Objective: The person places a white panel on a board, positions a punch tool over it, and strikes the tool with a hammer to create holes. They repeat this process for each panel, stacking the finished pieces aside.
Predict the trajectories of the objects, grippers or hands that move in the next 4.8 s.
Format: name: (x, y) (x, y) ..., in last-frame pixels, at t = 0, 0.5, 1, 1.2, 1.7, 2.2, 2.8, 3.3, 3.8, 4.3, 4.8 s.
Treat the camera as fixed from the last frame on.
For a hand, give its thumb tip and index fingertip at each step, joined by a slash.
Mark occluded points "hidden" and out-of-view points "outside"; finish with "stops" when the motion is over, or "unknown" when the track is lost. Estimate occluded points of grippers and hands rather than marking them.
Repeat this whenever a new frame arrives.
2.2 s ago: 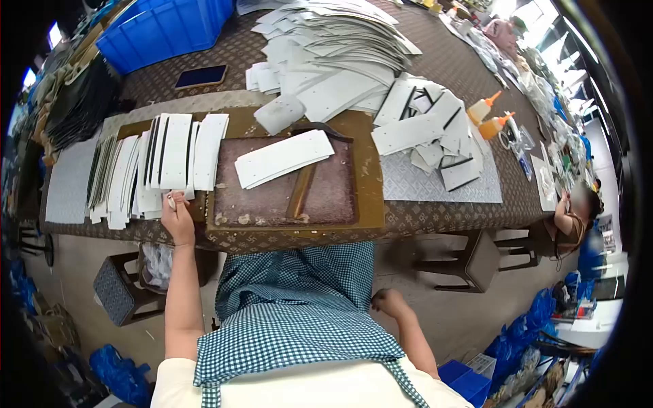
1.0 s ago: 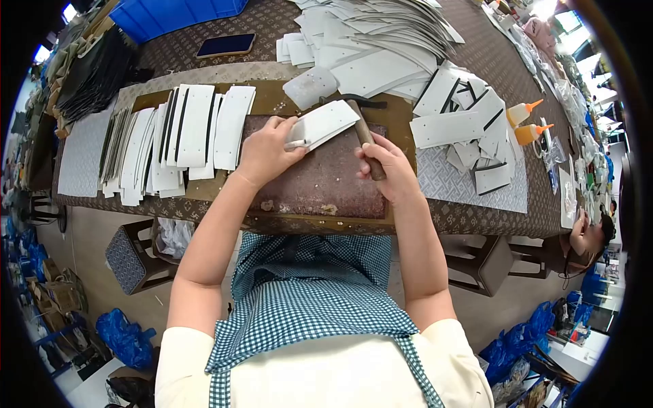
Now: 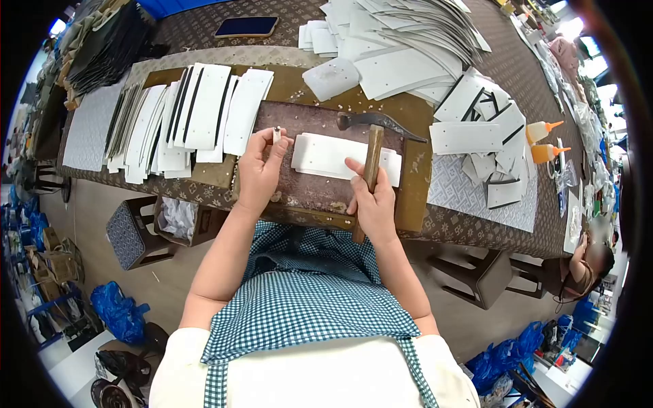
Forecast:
wooden-handled hammer: (372, 161) (378, 161) (376, 160) (377, 160) (376, 161) (428, 104) (383, 137) (367, 151) (363, 152) (361, 152) (370, 156)
small white punch tool: (276, 137) (290, 53) (295, 109) (299, 128) (308, 130) (315, 132) (318, 131) (316, 126) (299, 149) (312, 152) (314, 153)
left hand: (283, 141)/(283, 134) (303, 58)/(302, 57) (306, 114)/(304, 110) (306, 131)/(303, 128) (315, 137)/(312, 131) (318, 139)/(315, 134) (318, 139)/(315, 134) (322, 136)/(313, 133) (307, 156)/(305, 144) (315, 158)/(314, 151) (315, 162)/(309, 155)
right hand: (357, 178)/(355, 167) (360, 174)/(358, 170) (361, 173)/(358, 168) (361, 174)/(358, 169) (359, 175)/(357, 170) (377, 160)/(390, 135) (374, 173)/(385, 166) (350, 164)/(347, 166) (349, 164)/(350, 168) (348, 171)/(350, 172) (365, 195)/(377, 187)

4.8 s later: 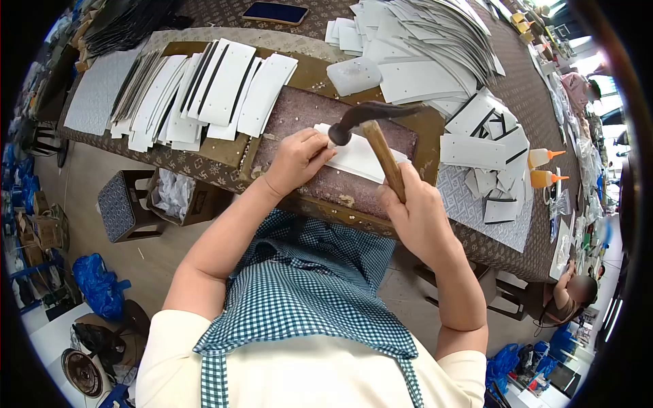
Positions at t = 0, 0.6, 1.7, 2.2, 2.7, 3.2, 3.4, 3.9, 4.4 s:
wooden-handled hammer: (384, 155) (427, 169) (427, 184) (584, 219) (597, 234) (432, 188) stops
small white punch tool: (332, 144) (331, 142) (405, 146) (411, 152) (411, 152) (409, 152) (405, 145) (399, 163) (402, 170)
left hand: (331, 153)/(327, 145) (329, 152)/(328, 145) (405, 157)/(407, 151) (407, 159)/(407, 154) (407, 160)/(406, 155) (408, 162)/(407, 155) (407, 158)/(397, 152) (399, 175)/(405, 165) (401, 178)/(401, 172)
right hand: (382, 189)/(394, 183) (410, 195)/(415, 197) (414, 188)/(407, 186) (547, 216)/(537, 210) (563, 231)/(555, 217) (420, 192)/(414, 192) (417, 192)/(412, 192) (418, 192)/(411, 190) (415, 195)/(410, 196)

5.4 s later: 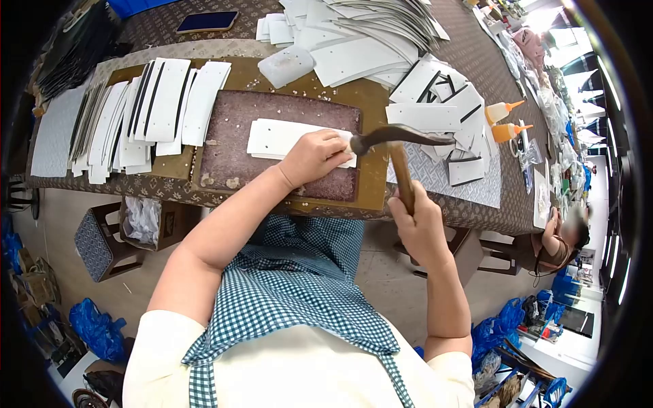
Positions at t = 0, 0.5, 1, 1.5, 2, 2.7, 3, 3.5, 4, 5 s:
wooden-handled hammer: (402, 175) (382, 156) (384, 158) (397, 160) (397, 160) (395, 161) (400, 167) (369, 149) (343, 143) (334, 85)
small white punch tool: (348, 148) (348, 144) (294, 141) (398, 69) (281, 78) (126, 91) (258, 111) (266, 100) (251, 112) (271, 113)
bunch of white panels: (296, 141) (296, 141) (307, 147) (409, 92) (471, 103) stops
white panel with black edges: (166, 100) (166, 100) (166, 100) (166, 100) (166, 100) (147, 73) (293, 138) (304, 144) (299, 144) (306, 145)
left hand: (348, 157)/(344, 151) (348, 151)/(337, 146) (294, 150)/(293, 124) (416, 87)/(402, 89) (284, 79)/(283, 75) (140, 93)/(133, 91) (264, 131)/(255, 127) (273, 108)/(275, 101) (258, 116)/(257, 111) (276, 121)/(272, 117)
right hand: (396, 199)/(404, 197) (368, 157)/(364, 160) (375, 159)/(368, 161) (382, 165)/(378, 166) (385, 166)/(379, 168) (381, 166)/(377, 168) (383, 175)/(379, 175) (351, 163)/(350, 165) (326, 154)/(324, 156) (322, 124)/(335, 117)

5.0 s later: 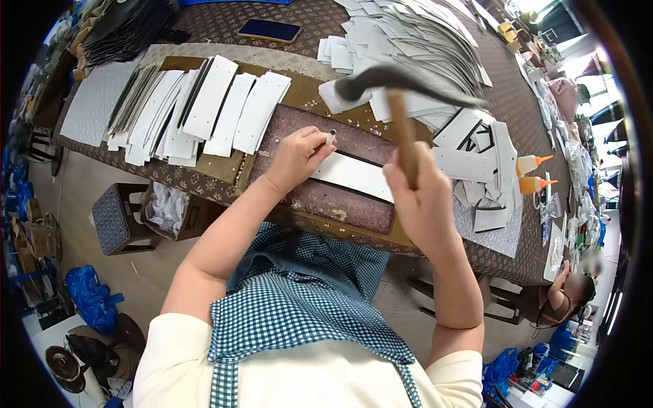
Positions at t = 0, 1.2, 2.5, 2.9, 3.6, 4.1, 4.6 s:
wooden-handled hammer: (403, 133) (388, 173) (368, 173) (481, 138) (415, 196) (418, 198) (565, 206)
small white punch tool: (330, 139) (313, 130) (322, 160) (324, 160) (327, 141) (393, 161) (399, 167)
left hand: (332, 147)/(329, 143) (322, 139)/(316, 140) (324, 169)/(319, 164) (326, 169)/(323, 162) (338, 152)/(330, 153) (394, 173)/(394, 167) (397, 175)/(397, 170)
right hand: (387, 166)/(398, 161) (374, 178)/(370, 182) (369, 202)/(379, 192) (419, 180)/(425, 177) (401, 200)/(396, 200) (404, 202)/(399, 204) (530, 213)/(522, 203)

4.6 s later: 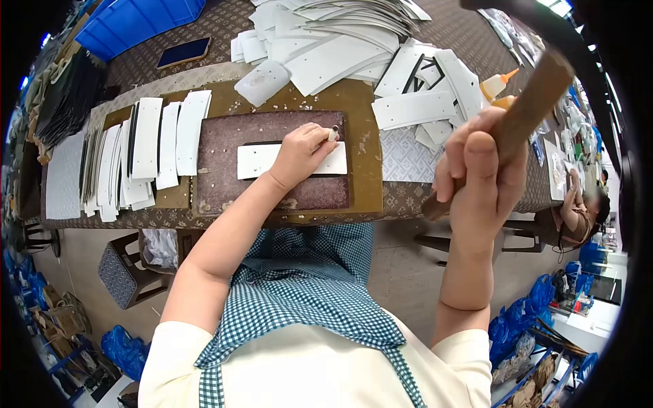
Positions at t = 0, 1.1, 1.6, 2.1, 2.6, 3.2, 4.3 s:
wooden-handled hammer: (527, 107) (367, 165) (368, 162) (369, 162) (529, 151) (399, 154) (363, 158)
small white punch tool: (333, 135) (329, 134) (322, 148) (325, 152) (334, 151) (336, 152) (255, 146)
left hand: (333, 143)/(331, 138) (331, 143)/(327, 137) (326, 157)/(327, 151) (330, 162)/(330, 154) (334, 160)/(330, 156) (334, 162)/(329, 158) (263, 159)/(260, 129)
right hand: (473, 134)/(461, 125) (355, 172)/(350, 176) (355, 170)/(350, 175) (354, 170)/(350, 174) (458, 182)/(459, 167) (389, 187)/(401, 183) (350, 165)/(344, 167)

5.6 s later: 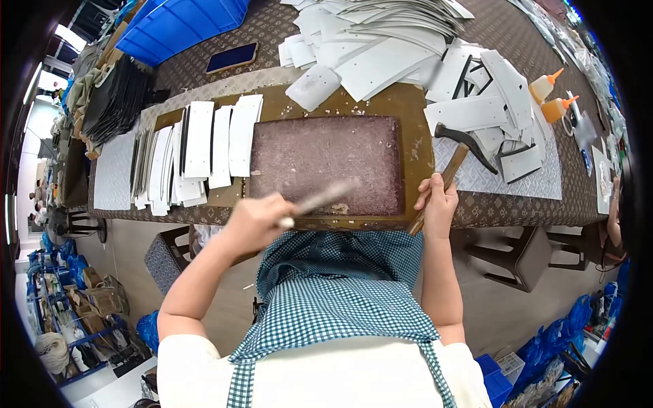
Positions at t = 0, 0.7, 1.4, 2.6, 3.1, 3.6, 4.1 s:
wooden-handled hammer: (450, 170) (449, 168) (453, 169) (442, 167) (453, 183) (376, 162) (368, 165)
small white punch tool: (286, 222) (349, 165) (477, 53) (172, 137) (317, 147) (275, 131) (290, 153)
white panel with black edges: (321, 198) (374, 139) (536, 123) stops
white panel with black edges: (198, 139) (198, 139) (198, 139) (188, 126) (342, 174) stops
left hand: (291, 222)/(289, 213) (347, 166)/(347, 158) (494, 61)/(489, 57) (182, 144)/(172, 141) (320, 165)/(315, 160) (282, 133)/(288, 128) (296, 157)/(295, 156)
right hand: (438, 173)/(431, 176) (437, 172)/(430, 178) (439, 172)/(434, 177) (427, 174)/(426, 175) (436, 195)/(432, 196) (362, 178)/(362, 181) (354, 179)/(356, 183)

